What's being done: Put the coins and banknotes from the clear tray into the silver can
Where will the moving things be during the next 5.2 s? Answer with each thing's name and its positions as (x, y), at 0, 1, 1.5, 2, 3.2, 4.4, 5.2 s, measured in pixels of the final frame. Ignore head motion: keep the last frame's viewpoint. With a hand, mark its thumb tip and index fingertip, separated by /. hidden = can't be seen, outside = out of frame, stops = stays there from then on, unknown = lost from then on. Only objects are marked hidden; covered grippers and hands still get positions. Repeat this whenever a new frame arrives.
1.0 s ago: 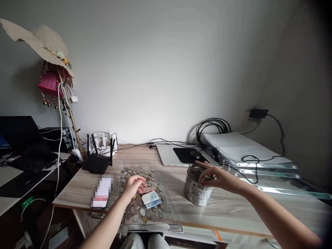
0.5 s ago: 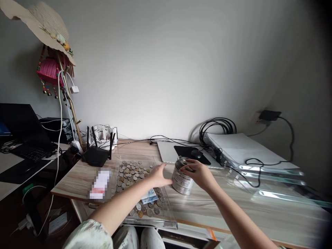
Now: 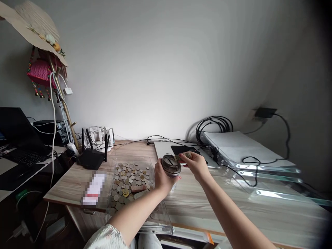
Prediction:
silver can: (174, 177) (167, 174) (166, 176) (167, 176) stops
red banknote: (139, 188) (139, 188) (139, 188) (139, 188) (137, 172) (140, 174) (166, 154)
right hand: (178, 155)/(179, 157) (168, 157)/(166, 156) (165, 163)/(165, 157) (170, 164)/(169, 161) (140, 174)/(143, 176) (138, 176)/(138, 175) (169, 158)/(172, 161)

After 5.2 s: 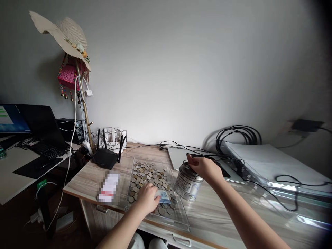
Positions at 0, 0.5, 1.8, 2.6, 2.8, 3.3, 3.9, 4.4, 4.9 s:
blue banknote: (163, 196) (162, 199) (162, 190) (160, 192) (163, 195) (177, 177) (201, 166) hidden hidden
left hand: (159, 196)/(159, 192) (159, 199)/(160, 192) (159, 187)/(156, 187) (162, 190)/(158, 191) (161, 186)/(158, 191) (157, 187)/(158, 190) (157, 191)/(159, 194) (157, 191)/(160, 195) (155, 194)/(156, 191)
right hand: (189, 164)/(193, 168) (191, 166)/(189, 161) (164, 193)/(159, 181) (161, 192)/(162, 193) (163, 192)/(163, 191) (178, 176)/(178, 175) (196, 168)/(195, 168) (194, 175)/(193, 169) (190, 173)/(187, 166)

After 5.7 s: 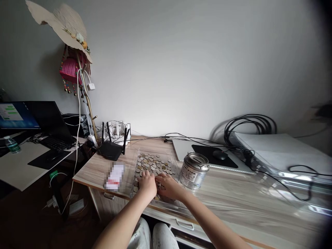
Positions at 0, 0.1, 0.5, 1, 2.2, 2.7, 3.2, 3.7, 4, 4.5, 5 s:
handful of coins: hidden hidden (154, 187) (159, 191) (159, 180) (157, 181) (158, 180) (160, 181) stops
left hand: (153, 181)/(154, 178) (152, 184)/(154, 180) (152, 197)/(154, 188) (159, 199)/(159, 197) (156, 178)/(159, 176) (159, 171)/(157, 179) (158, 173)/(159, 178) (160, 182)/(163, 179) (164, 176)/(163, 181) (160, 174)/(164, 181) (165, 178)/(165, 183)
right hand: (159, 191)/(153, 180) (161, 190)/(155, 182) (163, 198)/(157, 191) (165, 193)/(165, 189) (187, 152)/(188, 153) (198, 157)/(197, 157) (160, 177)/(160, 179) (201, 156)/(200, 157) (193, 153)/(191, 151) (166, 169)/(165, 173) (199, 159)/(198, 159)

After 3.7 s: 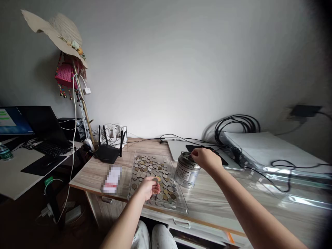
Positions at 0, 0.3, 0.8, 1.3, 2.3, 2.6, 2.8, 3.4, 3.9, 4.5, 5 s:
left hand: (157, 182)/(160, 179) (160, 176)/(159, 181) (156, 174)/(160, 181) (161, 179)/(161, 183) (162, 180)/(162, 184) (161, 176)/(160, 183) (158, 174)/(159, 181) (160, 182)/(162, 179) (161, 178)/(161, 181) (158, 179)/(160, 179) (156, 177)/(153, 170)
right hand: (193, 155)/(193, 157) (186, 153)/(184, 151) (162, 170)/(161, 173) (192, 158)/(191, 158) (191, 156)/(189, 155) (185, 154)/(183, 152) (161, 173)/(161, 176) (192, 156)/(192, 156) (166, 169)/(164, 167) (188, 155)/(189, 155) (165, 163)/(163, 162)

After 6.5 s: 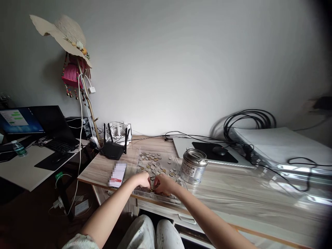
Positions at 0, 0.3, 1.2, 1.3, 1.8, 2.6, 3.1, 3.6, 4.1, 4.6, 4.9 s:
handful of coins: (152, 183) (152, 184) (150, 174) (154, 175) (158, 176) (156, 175) (156, 176) (159, 178) (159, 175) (159, 179) (158, 176)
left hand: (149, 189)/(149, 188) (150, 194)/(150, 193) (151, 173)/(152, 172) (153, 170)/(156, 171) (158, 171)/(160, 173) (158, 167)/(158, 175) (156, 167)/(160, 176) (163, 172)/(163, 177) (161, 170)/(160, 175) (161, 175)/(161, 173) (161, 172)/(159, 174)
right hand: (157, 192)/(155, 185) (155, 194)/(151, 189) (157, 178)/(157, 178) (155, 169)/(156, 170) (159, 168)/(160, 170) (189, 149)/(189, 147) (164, 166)/(162, 166) (194, 153)/(194, 151) (161, 172)/(162, 177) (198, 152)/(197, 151) (195, 152)/(194, 151)

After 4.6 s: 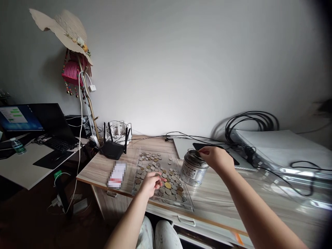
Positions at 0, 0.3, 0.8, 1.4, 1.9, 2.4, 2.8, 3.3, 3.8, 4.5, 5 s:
left hand: (161, 176)/(162, 174) (162, 173)/(159, 176) (160, 174)/(161, 174) (162, 175)/(162, 176) (160, 171)/(161, 174) (157, 171)/(158, 170) (154, 168)/(158, 169) (149, 166)/(156, 167) (156, 170)/(161, 171) (163, 190)/(157, 180) (155, 191)/(155, 183)
right hand: (201, 153)/(199, 152) (198, 153)/(196, 152) (163, 173)/(161, 174) (196, 152)/(195, 150) (162, 172)/(159, 172) (198, 154)/(196, 153) (185, 153)/(181, 152) (165, 170)/(161, 170) (200, 155)/(197, 155) (162, 185)/(162, 178) (163, 189)/(158, 181)

